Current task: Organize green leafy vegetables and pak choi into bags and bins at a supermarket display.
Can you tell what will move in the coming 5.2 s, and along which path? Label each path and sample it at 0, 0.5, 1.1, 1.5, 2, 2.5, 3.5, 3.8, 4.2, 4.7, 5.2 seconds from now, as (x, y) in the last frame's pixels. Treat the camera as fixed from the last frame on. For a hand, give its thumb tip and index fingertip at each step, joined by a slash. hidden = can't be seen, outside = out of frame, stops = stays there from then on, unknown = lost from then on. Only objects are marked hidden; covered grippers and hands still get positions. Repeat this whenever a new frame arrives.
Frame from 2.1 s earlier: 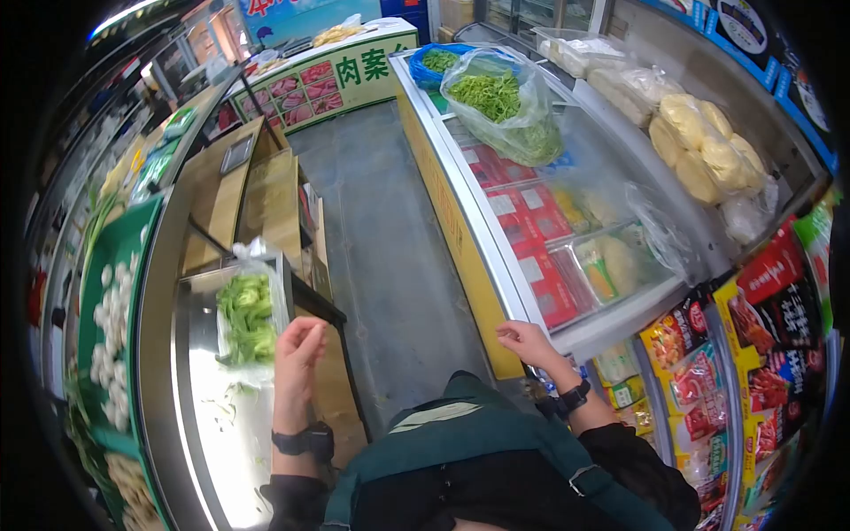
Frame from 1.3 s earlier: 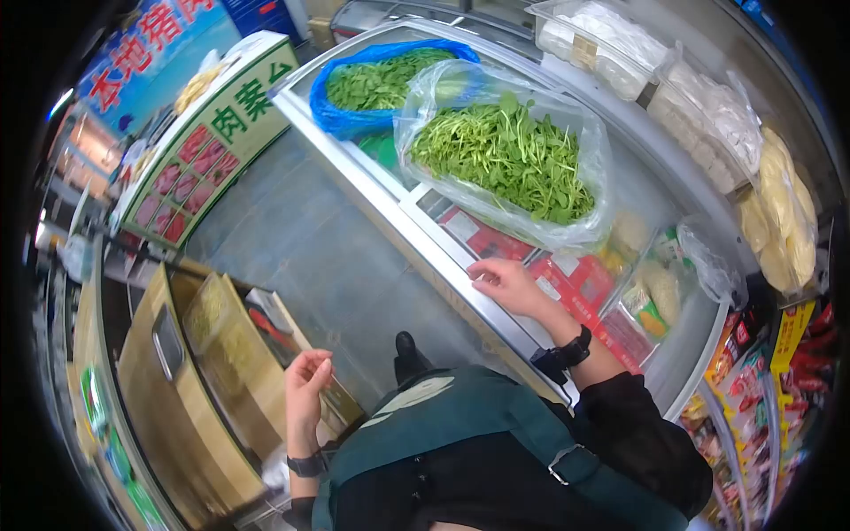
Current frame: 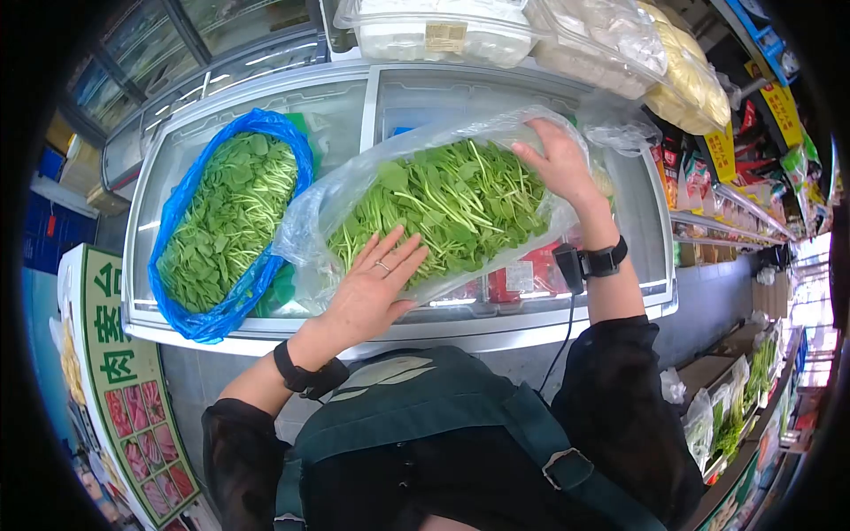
clear plastic bag of leafy greens: (432, 210) (439, 220) (441, 219) (438, 215) (431, 216) (418, 222) stops
blue plastic bag of leafy greens: (228, 223) (228, 223) (228, 223) (228, 223) (228, 223) (228, 223) (211, 243) (201, 250) (205, 245) (208, 241) (224, 232)
small dark leaf scrap: hidden hidden hidden (472, 131) (352, 126) (187, 260) hidden hidden hidden hidden hidden
left hand: (405, 304)/(426, 252) (407, 225)/(423, 172) (441, 144)/(460, 116) (457, 135)/(466, 126) (328, 113)/(357, 119) (170, 272)/(189, 252) (151, 341)/(158, 319) (135, 330)/(137, 306) (137, 329)/(132, 314) (147, 286)/(123, 271) (136, 283)/(116, 263)
right hand: (518, 145)/(531, 118) (524, 181)/(533, 147) (504, 156)/(509, 132) (499, 154)/(501, 130) (501, 163)/(503, 142) (415, 226)/(404, 197) (252, 319)/(234, 295) (227, 336)/(217, 318) (229, 341)/(222, 326) (229, 279)/(229, 269) (282, 226)/(279, 216)

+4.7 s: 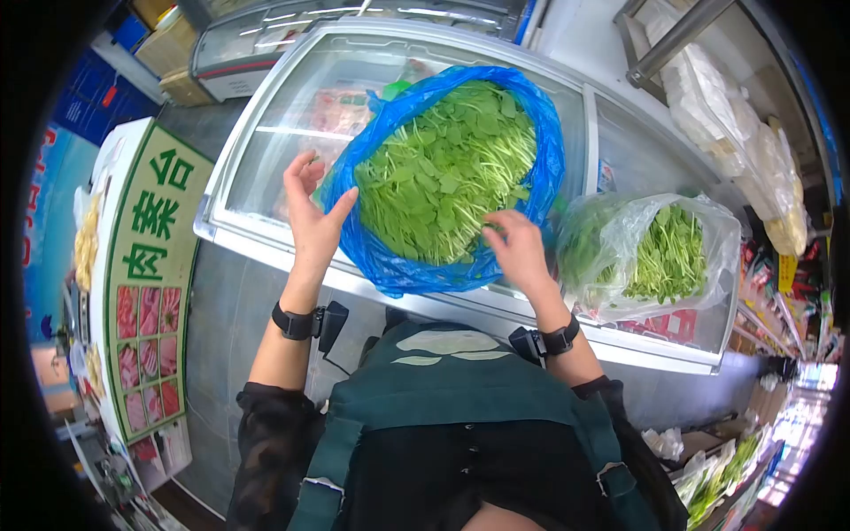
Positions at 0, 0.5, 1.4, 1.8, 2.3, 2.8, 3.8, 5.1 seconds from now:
blue plastic bag of leafy greens: (448, 177) (445, 173) (445, 173) (445, 173) (445, 173) (445, 173) (445, 173) (430, 181)
single leafy green sprig: hidden (518, 200) (463, 206) (480, 211) (462, 214) (340, 189) (275, 214) (268, 214)
left hand: (355, 193)/(313, 154) (331, 180)/(301, 138) (437, 230)/(453, 183) (449, 242)/(467, 189) (434, 218)/(441, 205) (301, 204)/(303, 198) (250, 228)/(250, 224) (306, 224)/(319, 181)
right hand: (484, 233)/(485, 223) (525, 200)/(525, 189) (466, 202)/(469, 182) (485, 210)/(489, 193) (475, 222)/(477, 203) (425, 236)/(421, 204) (412, 224)/(408, 204) (350, 225)/(377, 149)

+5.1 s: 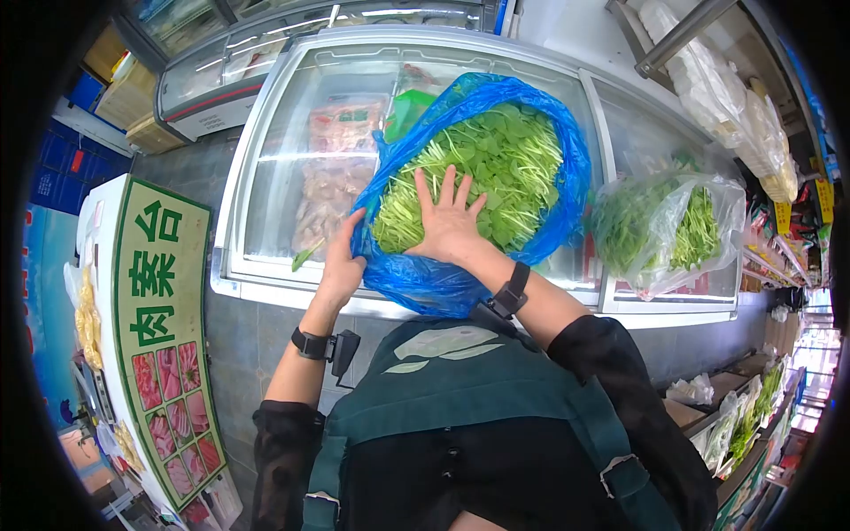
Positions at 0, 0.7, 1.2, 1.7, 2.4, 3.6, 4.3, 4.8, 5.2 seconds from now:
blue plastic bag of leafy greens: (467, 192) (467, 192) (467, 191) (465, 191) (493, 179) stops
large bunch of leafy greens: (432, 206) (424, 206) (428, 204) (461, 175) (500, 155) (747, 233) (744, 211) (721, 230) (715, 228)
right hand: (409, 255)/(423, 171) (409, 250)/(409, 174) (418, 248)/(409, 176) (480, 207)/(500, 132) (498, 147)/(542, 92) (754, 230)/(748, 209) (747, 228)/(752, 186) (728, 216)/(726, 212) (724, 228)/(726, 215)

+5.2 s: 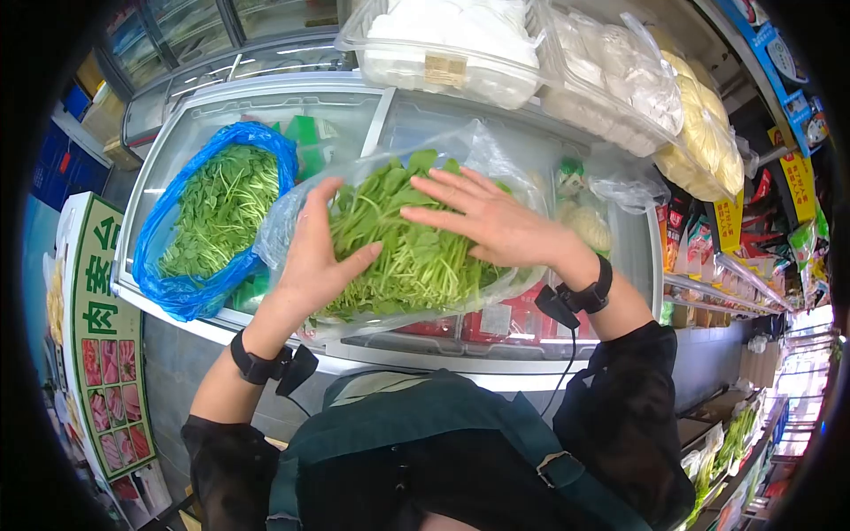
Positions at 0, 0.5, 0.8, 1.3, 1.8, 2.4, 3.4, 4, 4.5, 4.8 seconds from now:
clear plastic bag of leafy greens: (409, 236) (414, 229) (415, 231) (437, 241) (439, 238) (468, 231) (453, 241) (421, 251) (410, 255) (388, 267)
large bunch of leafy greens: (405, 242) (428, 234) (435, 231) (457, 237) hidden hidden hidden hidden hidden hidden
left hand: (371, 246)/(339, 184) (411, 300)/(459, 260) (407, 289)/(443, 243) (424, 265)/(444, 218) (487, 276)/(503, 219) (529, 247)/(544, 222) (536, 272)/(522, 237) (414, 243)/(411, 195) (383, 256)/(355, 225) (356, 252)/(344, 224)
right hand: (476, 242)/(409, 214) (497, 207)/(513, 159) (525, 229)/(534, 185) (591, 243)/(598, 212) (562, 247)/(554, 215) (602, 168)/(596, 176) (600, 183)/(597, 191) (586, 171)/(589, 176) (584, 176)/(594, 162) (350, 298)/(337, 252)

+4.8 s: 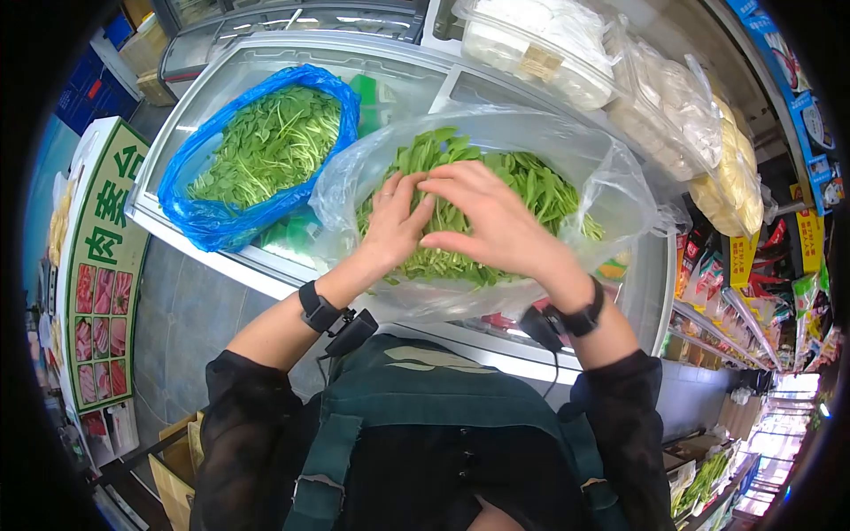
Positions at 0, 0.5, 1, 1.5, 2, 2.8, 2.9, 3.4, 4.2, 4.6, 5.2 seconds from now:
clear plastic bag of leafy greens: (478, 215) (459, 214) (437, 209) (464, 211) (478, 217) (547, 225) (579, 253) (656, 464) outside outside outside
left hand: (425, 204)/(416, 177) (335, 199)/(316, 169) (302, 142)/(311, 138) (325, 192)/(303, 127) (328, 187)/(339, 188) (391, 84)/(410, 89) (419, 75)/(439, 85) (700, 336)/(695, 345) (669, 530)/outside outside outside
right hand: (432, 238)/(430, 191) (422, 247)/(419, 191) (439, 268)/(403, 252) (542, 222)/(553, 184) (623, 191)/(614, 186) (693, 267)/(682, 267) (701, 312)/(694, 306) (648, 525)/(654, 524) outside outside outside

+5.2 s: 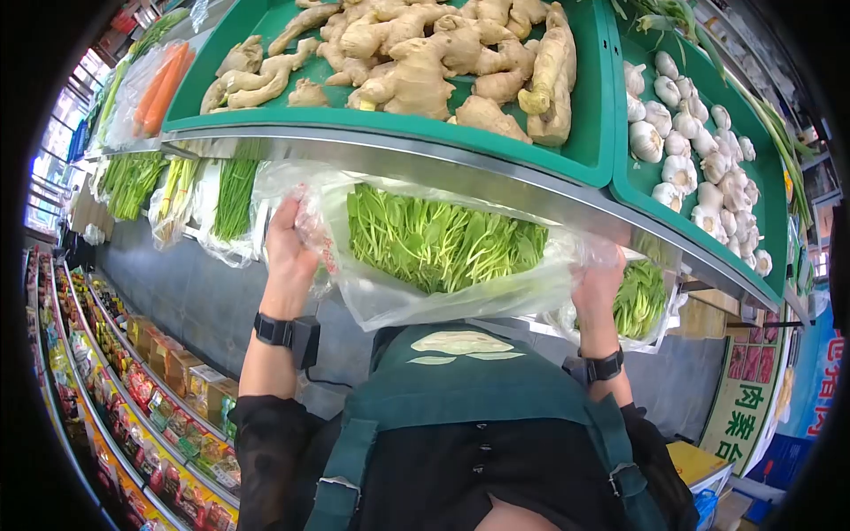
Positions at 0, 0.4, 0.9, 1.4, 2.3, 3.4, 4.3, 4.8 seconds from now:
left hand: (293, 196)/(306, 185) (312, 201)/(322, 196) (386, 256)/(391, 222) (353, 253)/(344, 221) (365, 178)/(369, 182) (455, 194)/(460, 187) (452, 269)/(470, 259) (456, 258)/(462, 236)
right hand: (597, 243)/(597, 239) (580, 245)/(582, 239) (497, 271)/(505, 234) (530, 317)/(558, 263) (530, 229)/(547, 216) (498, 252)/(507, 227) (508, 258)/(528, 238) (464, 273)/(492, 235)

